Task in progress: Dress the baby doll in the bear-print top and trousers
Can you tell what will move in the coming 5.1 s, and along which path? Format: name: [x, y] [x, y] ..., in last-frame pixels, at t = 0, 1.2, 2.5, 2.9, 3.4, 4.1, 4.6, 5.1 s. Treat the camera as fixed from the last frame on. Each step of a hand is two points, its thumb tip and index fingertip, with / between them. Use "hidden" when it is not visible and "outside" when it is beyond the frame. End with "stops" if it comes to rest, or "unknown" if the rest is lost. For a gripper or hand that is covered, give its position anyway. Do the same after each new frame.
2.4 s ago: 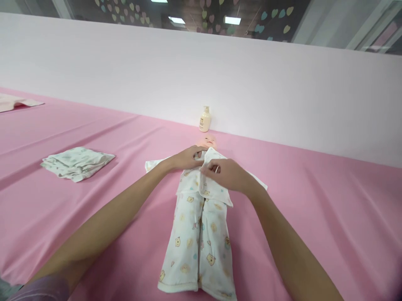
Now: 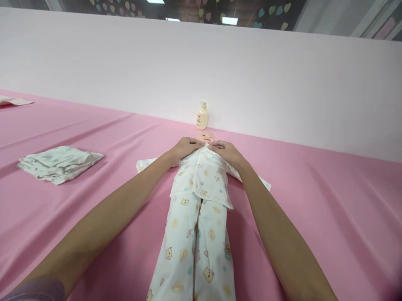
left hand: [208, 145]/[206, 147] [206, 147]/[204, 148] [206, 146]/[201, 148] [204, 145]/[200, 148] [169, 154]/[169, 148] [146, 159]/[145, 165] [139, 157]/[138, 157] [140, 157]/[137, 163]
right hand: [207, 147]/[208, 146] [205, 147]/[208, 145] [205, 146]/[207, 146] [203, 145]/[205, 145] [231, 163]/[231, 158] [258, 182]/[259, 182] [266, 179]/[271, 181] [268, 180]/[270, 179]

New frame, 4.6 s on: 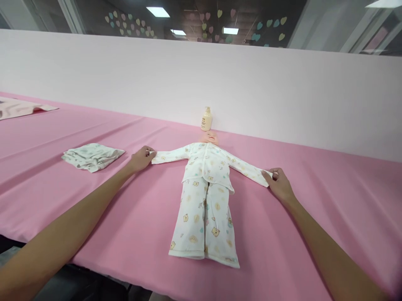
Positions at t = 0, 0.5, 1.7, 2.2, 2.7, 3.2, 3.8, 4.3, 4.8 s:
left hand: [156, 152]/[154, 153] [156, 153]/[153, 158] [151, 147]/[151, 147] [202, 262]/[192, 230] [172, 255]/[167, 252] [157, 266]/[157, 265] [208, 157]/[199, 158] [209, 162]/[206, 161] [209, 161]/[206, 160]
right hand: [263, 171]/[268, 174] [264, 172]/[267, 172] [268, 170]/[269, 167] [226, 259]/[236, 254] [242, 265]/[246, 279] [250, 277]/[261, 300] [213, 156]/[215, 158] [207, 160]/[210, 163] [207, 159]/[211, 162]

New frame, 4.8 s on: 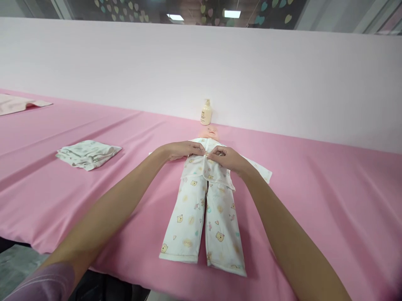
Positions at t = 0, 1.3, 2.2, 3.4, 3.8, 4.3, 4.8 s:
left hand: [208, 158]/[205, 157] [210, 146]/[201, 152] [209, 145]/[201, 147] [209, 145]/[208, 145] [211, 138]/[202, 143] [211, 138]/[209, 142] [211, 138]/[209, 138]
right hand: [206, 156]/[211, 159] [213, 149]/[215, 150] [209, 144]/[213, 148] [212, 145]/[213, 147] [214, 138]/[215, 140] [211, 139]/[212, 142] [211, 138]/[211, 140]

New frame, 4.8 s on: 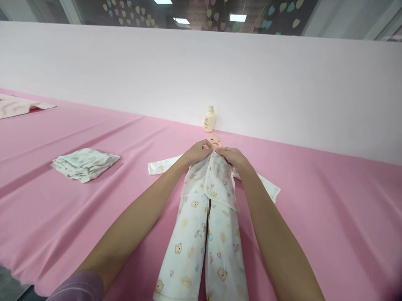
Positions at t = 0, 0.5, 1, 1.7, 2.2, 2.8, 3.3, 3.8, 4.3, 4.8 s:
left hand: [214, 151]/[212, 150] [215, 150]/[212, 153] [214, 150]/[213, 149] [214, 149]/[213, 150] [214, 148]/[213, 149] [212, 152]/[214, 147] [203, 192]/[202, 183] [154, 172]/[150, 178] [182, 156]/[177, 155] [192, 144]/[187, 150]
right hand: [215, 150]/[214, 151] [213, 151]/[213, 152] [214, 150]/[215, 153] [215, 149]/[217, 154] [218, 149]/[219, 155] [217, 150]/[221, 151] [214, 196]/[214, 194] [285, 198]/[290, 206] [256, 174]/[258, 174] [236, 162]/[244, 166]

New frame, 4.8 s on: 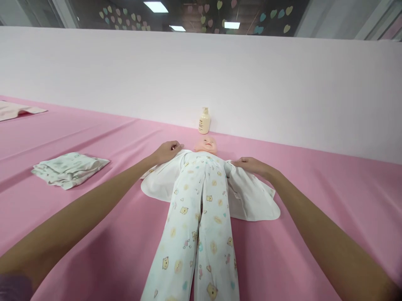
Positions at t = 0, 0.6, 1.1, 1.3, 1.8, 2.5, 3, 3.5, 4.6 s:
left hand: [184, 146]/[179, 152] [181, 152]/[174, 157] [164, 164]/[157, 164] [157, 171]/[150, 171] [152, 161]/[150, 158] [228, 162]/[225, 163] [226, 164]/[229, 164] [224, 160]/[225, 159] [227, 163]/[229, 162]
right hand: [230, 163]/[239, 168] [238, 166]/[241, 171] [259, 189]/[267, 199] [269, 195]/[276, 207] [262, 186]/[270, 192] [232, 169]/[239, 178] [236, 159]/[239, 169] [234, 159]/[233, 163] [265, 197]/[268, 201]

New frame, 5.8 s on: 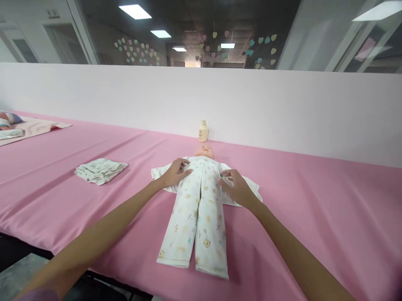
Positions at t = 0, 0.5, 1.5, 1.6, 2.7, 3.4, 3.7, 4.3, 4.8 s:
white bear-print baby trousers: [198, 212] [198, 213] [197, 218] [197, 219] [197, 227] [197, 227] [196, 231] [196, 236] [194, 239]
left hand: [191, 169]/[189, 162] [195, 174]/[189, 163] [194, 191]/[184, 181] [193, 193]/[183, 182] [191, 206]/[185, 194] [191, 221]/[187, 199] [189, 219]/[182, 211] [184, 253]/[182, 218] [182, 253]/[181, 222]
right hand: [219, 179]/[221, 173] [206, 175]/[213, 167] [204, 193]/[215, 185] [204, 194]/[215, 187] [203, 207]/[214, 202] [202, 226]/[212, 204] [201, 224]/[214, 216] [203, 256]/[212, 223] [200, 254]/[214, 240]

